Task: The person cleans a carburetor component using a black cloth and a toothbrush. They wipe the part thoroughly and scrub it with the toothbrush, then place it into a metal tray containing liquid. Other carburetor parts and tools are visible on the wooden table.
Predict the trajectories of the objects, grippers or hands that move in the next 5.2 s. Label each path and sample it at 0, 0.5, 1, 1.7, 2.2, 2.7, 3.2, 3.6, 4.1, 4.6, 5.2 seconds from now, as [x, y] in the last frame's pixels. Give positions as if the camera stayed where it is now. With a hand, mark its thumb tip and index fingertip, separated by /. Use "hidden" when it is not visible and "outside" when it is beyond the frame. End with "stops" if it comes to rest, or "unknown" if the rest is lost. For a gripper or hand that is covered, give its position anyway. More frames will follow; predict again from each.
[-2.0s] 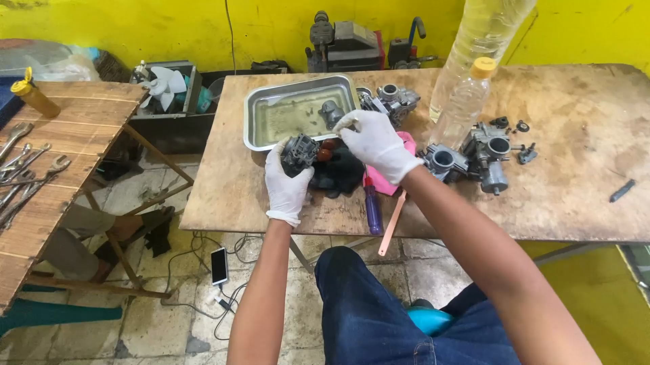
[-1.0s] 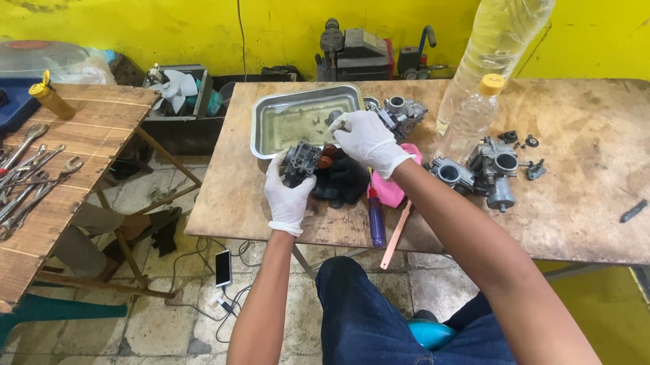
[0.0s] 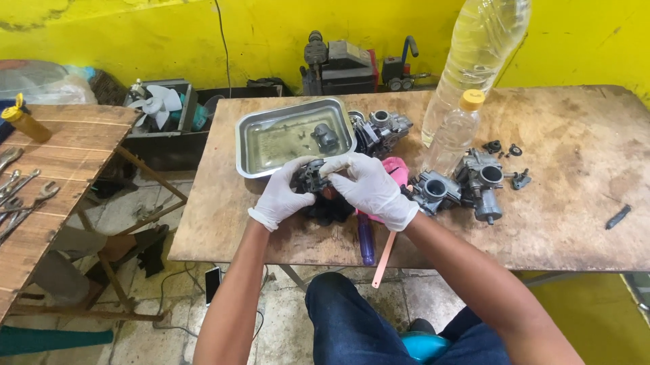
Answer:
carburetor body with red-brown floats: [310, 177] [319, 175] [328, 173] stops
left hand: [315, 194]/[315, 152] [317, 194]/[329, 153] [327, 189]/[344, 151] stops
right hand: [329, 175]/[321, 167] [331, 176]/[329, 167] [337, 176]/[339, 167] stops

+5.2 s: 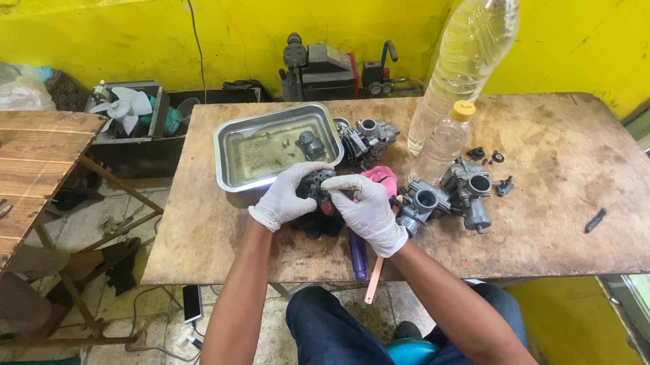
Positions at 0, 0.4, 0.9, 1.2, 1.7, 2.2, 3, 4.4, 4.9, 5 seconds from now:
left hand: [314, 202]/[332, 163] [316, 203]/[333, 163] [316, 203]/[333, 162] [316, 203]/[333, 162] [316, 203]/[333, 163] [317, 203]/[332, 164] [314, 206]/[331, 165] [310, 211]/[331, 167] stops
right hand: [326, 185]/[325, 181] [326, 183]/[326, 179] [325, 183]/[325, 179] [325, 186]/[325, 181] [326, 185]/[325, 181] [325, 187]/[325, 182] [339, 172]/[340, 166] [362, 211]/[355, 197] stops

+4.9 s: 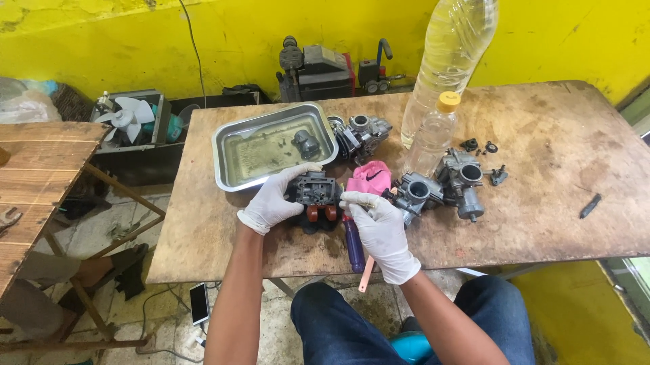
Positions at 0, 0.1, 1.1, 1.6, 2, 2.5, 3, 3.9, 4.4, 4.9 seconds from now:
carburetor body with red-brown floats: [316, 192] [316, 192] [299, 177] [271, 163] [271, 162] [291, 172] [292, 172] [290, 166] [293, 164] [297, 163]
black cloth: [315, 223] [315, 223] [315, 223] [311, 207] [310, 208] [324, 213] [327, 214] [323, 220] [325, 206] [322, 212]
left hand: [304, 209]/[322, 168] [304, 211]/[322, 169] [292, 196]/[298, 152] [278, 186]/[263, 145] [275, 187]/[263, 144] [302, 188]/[289, 151] [297, 186]/[288, 144] [290, 188]/[282, 147] [294, 183]/[281, 145] [300, 179]/[283, 144]
right hand: [350, 205]/[346, 194] [351, 205]/[346, 194] [345, 202]/[339, 190] [336, 204]/[336, 199] [329, 189]/[329, 183] [311, 178]/[309, 169] [318, 179]/[315, 172] [311, 175]/[311, 170] [309, 178]/[306, 178] [311, 180]/[310, 176]

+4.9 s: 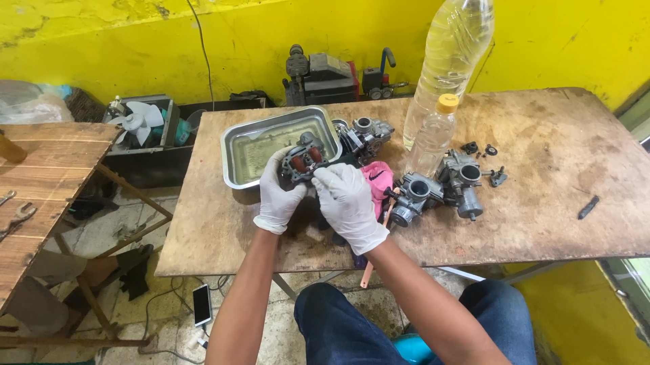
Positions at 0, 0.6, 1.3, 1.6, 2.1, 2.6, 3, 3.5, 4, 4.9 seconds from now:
carburetor body with red-brown floats: [303, 162] [307, 161] [311, 166] [311, 168] [310, 169] [295, 157] [293, 161] [305, 171] [229, 159] [234, 159]
black cloth: [327, 203] [325, 224] [313, 214] [321, 210] [314, 212] [335, 211] [337, 199] [337, 202] [314, 195] [300, 210]
left hand: [305, 178]/[290, 143] [318, 174]/[289, 148] [318, 172]/[297, 153] [314, 173]/[304, 155] [309, 174]/[301, 156] [297, 167]/[270, 146] [306, 175]/[274, 146] [313, 191]/[290, 149] [241, 165]/[217, 152] [244, 167]/[220, 153]
right hand: [316, 178]/[315, 173] [313, 182]/[311, 179] [305, 189]/[302, 185] [317, 181]/[317, 172] [312, 191]/[306, 186] [342, 176]/[340, 167] [342, 160]/[343, 151] [333, 163]/[329, 155] [325, 160]/[318, 146] [316, 187]/[306, 191]

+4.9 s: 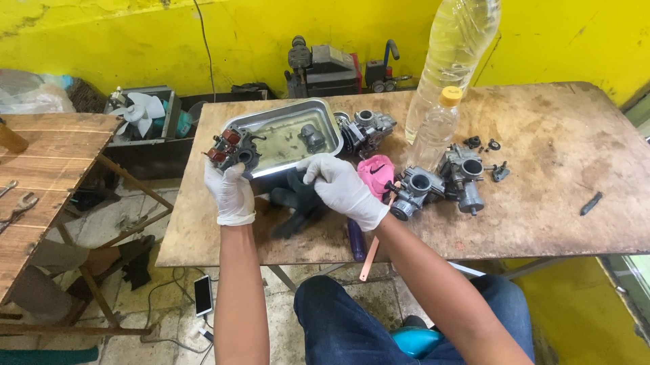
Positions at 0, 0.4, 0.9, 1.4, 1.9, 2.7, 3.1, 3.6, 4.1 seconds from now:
black cloth: [300, 202] [297, 201] [310, 205] [287, 204] [318, 189] [297, 233] [295, 226] stops
right hand: [316, 180]/[306, 183] [309, 229]/[300, 195] [316, 195]/[314, 181] [297, 206]/[302, 181] [334, 182]/[310, 173] [313, 222]/[291, 212] [323, 176]/[315, 171] [317, 203]/[332, 192] [299, 193]/[298, 176]

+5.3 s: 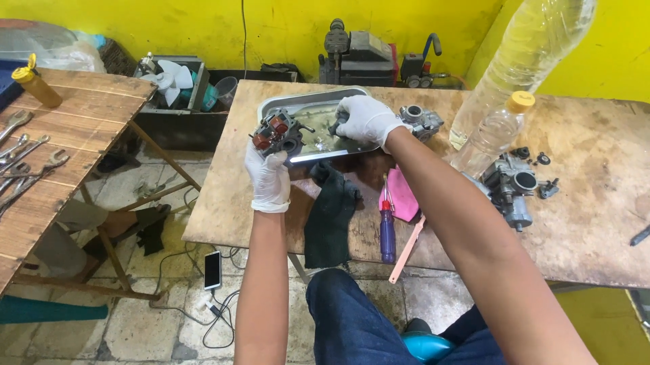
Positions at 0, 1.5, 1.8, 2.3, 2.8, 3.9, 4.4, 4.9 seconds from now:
carburetor body with red-brown floats: [277, 134] [275, 133] [276, 132] [286, 135] [305, 133] [321, 130] [334, 123] [335, 123]
small grey metal float bowl: [340, 122] [325, 201] stops
left hand: [288, 148]/[267, 129] [284, 147]/[264, 127] [285, 147]/[265, 127] [301, 151]/[275, 123] [305, 148]/[291, 126] [285, 144]/[298, 118] [254, 138]/[283, 119] [261, 137]/[284, 119]
right hand: [337, 130]/[337, 116] [327, 214]/[320, 197] [326, 193]/[320, 167] [313, 146]/[312, 113] [304, 148]/[308, 133] [321, 134]/[328, 133] [335, 125]/[341, 125] [338, 125]/[342, 128]

